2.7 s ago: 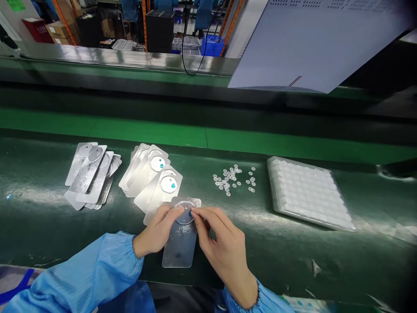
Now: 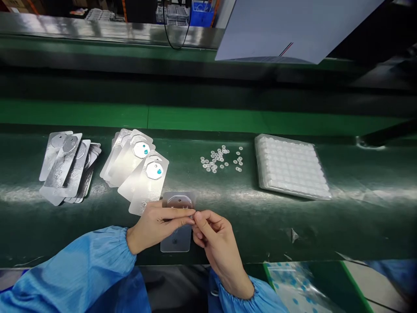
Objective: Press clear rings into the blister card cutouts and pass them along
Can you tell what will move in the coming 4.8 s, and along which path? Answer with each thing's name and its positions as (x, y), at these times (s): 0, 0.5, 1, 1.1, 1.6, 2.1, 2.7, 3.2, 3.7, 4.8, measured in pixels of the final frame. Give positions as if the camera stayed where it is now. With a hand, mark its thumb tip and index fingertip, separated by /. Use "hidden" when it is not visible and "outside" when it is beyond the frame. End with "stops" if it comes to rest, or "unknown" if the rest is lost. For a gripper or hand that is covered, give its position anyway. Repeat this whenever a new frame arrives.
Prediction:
silver phone back panel: (177, 223) (178, 223) (178, 225) (178, 225) (178, 225) (177, 227) (172, 232) (38, 190) (17, 165) (32, 163)
small clear ring: (194, 215) (193, 217) (194, 217) (192, 218) (189, 208) (185, 207) hidden hidden hidden hidden
left hand: (192, 220)/(197, 212) (191, 219)/(197, 215) (193, 222)/(198, 213) (193, 222)/(198, 214) (190, 218)/(185, 194) (187, 219)/(174, 175) (195, 214)/(189, 217) (59, 159)/(55, 148) (45, 134)/(39, 131) (160, 173)/(151, 167)
right hand: (197, 214)/(193, 226) (194, 217)/(191, 226) (196, 215)/(194, 229) (195, 217)/(193, 228) (191, 212)/(187, 215) (188, 210)/(187, 219) (205, 207)/(200, 223) unknown

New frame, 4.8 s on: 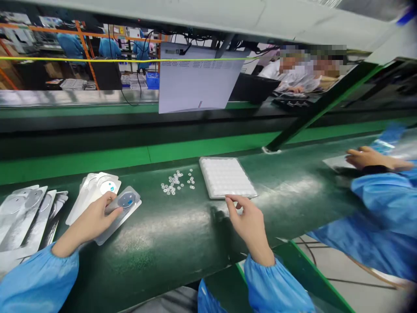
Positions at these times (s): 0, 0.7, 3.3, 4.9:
silver phone back panel: (118, 215) (141, 240) (283, 179) (283, 179)
silver phone back panel: hidden (114, 218) (123, 214) (144, 237)
left hand: (126, 206)/(120, 203) (154, 219)/(152, 220) (132, 207)/(124, 198) (145, 208)/(157, 212)
right hand: (228, 197)/(225, 199) (159, 220)/(150, 216) unknown

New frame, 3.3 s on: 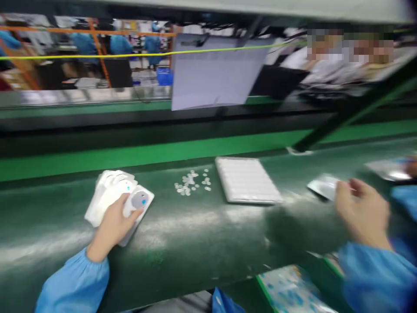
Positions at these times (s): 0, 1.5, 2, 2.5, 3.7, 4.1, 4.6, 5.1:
silver phone back panel: (134, 214) (155, 240) (187, 248) hidden hidden hidden hidden hidden
silver phone back panel: hidden (114, 201) (114, 201) (116, 199) (156, 230) (156, 236) (155, 239) (158, 235)
left hand: (142, 207)/(135, 196) (156, 208)/(168, 213) (188, 220)/(188, 213) (126, 198)/(113, 186) (163, 210)/(163, 215) (156, 214)/(161, 218) (151, 210)/(161, 214) (162, 209)/(169, 213)

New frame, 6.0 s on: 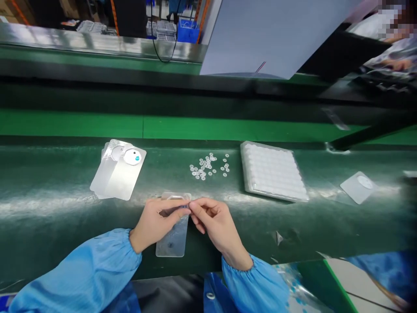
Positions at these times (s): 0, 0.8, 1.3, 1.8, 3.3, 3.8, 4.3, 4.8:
silver phone back panel: (173, 225) (169, 225) (167, 224) (164, 216) (168, 235) (167, 233) (165, 230) (164, 227)
small clear ring: (189, 205) (186, 203) (188, 206) hidden (191, 215) stops
left hand: (188, 210)/(191, 204) (186, 206)/(191, 208) (187, 210)/(190, 210) (179, 198)/(184, 194) (192, 217)/(194, 218) (191, 217)/(193, 217) (190, 217)/(195, 213) (184, 215)/(191, 206)
right hand: (189, 204)/(188, 213) (186, 204)/(186, 211) (187, 206)/(187, 212) (191, 286)/(187, 294) (196, 220)/(190, 216) (194, 215)/(191, 217) (189, 213)/(190, 221) (189, 213)/(190, 221)

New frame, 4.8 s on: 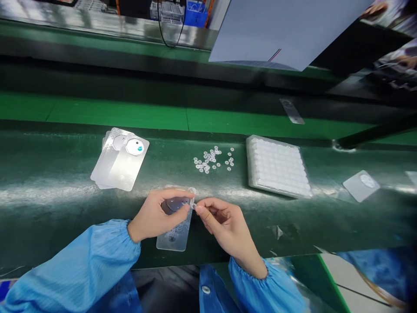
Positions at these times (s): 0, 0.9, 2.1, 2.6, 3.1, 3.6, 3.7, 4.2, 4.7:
silver phone back panel: (175, 220) (174, 215) (11, 76) stops
silver phone back panel: (128, 163) (128, 163) (124, 167) (168, 201) (166, 208) (165, 208) (165, 208) (165, 208) (170, 206)
small clear ring: (194, 206) (184, 199) hidden hidden hidden hidden hidden hidden hidden
left hand: (188, 208)/(195, 198) (185, 204)/(171, 164) (142, 151)/(132, 141) (186, 186)/(180, 176) (182, 187)/(177, 190) (176, 184)/(174, 193) (176, 185)/(175, 194) (176, 183)/(176, 192) (183, 184)/(178, 189)
right hand: (194, 206)/(194, 213) (183, 197)/(191, 209) (195, 195)/(181, 198) (173, 205)/(175, 222) (185, 193)/(176, 185) (182, 192)/(176, 187) (183, 192)/(176, 189) (248, 202)/(239, 201) unknown

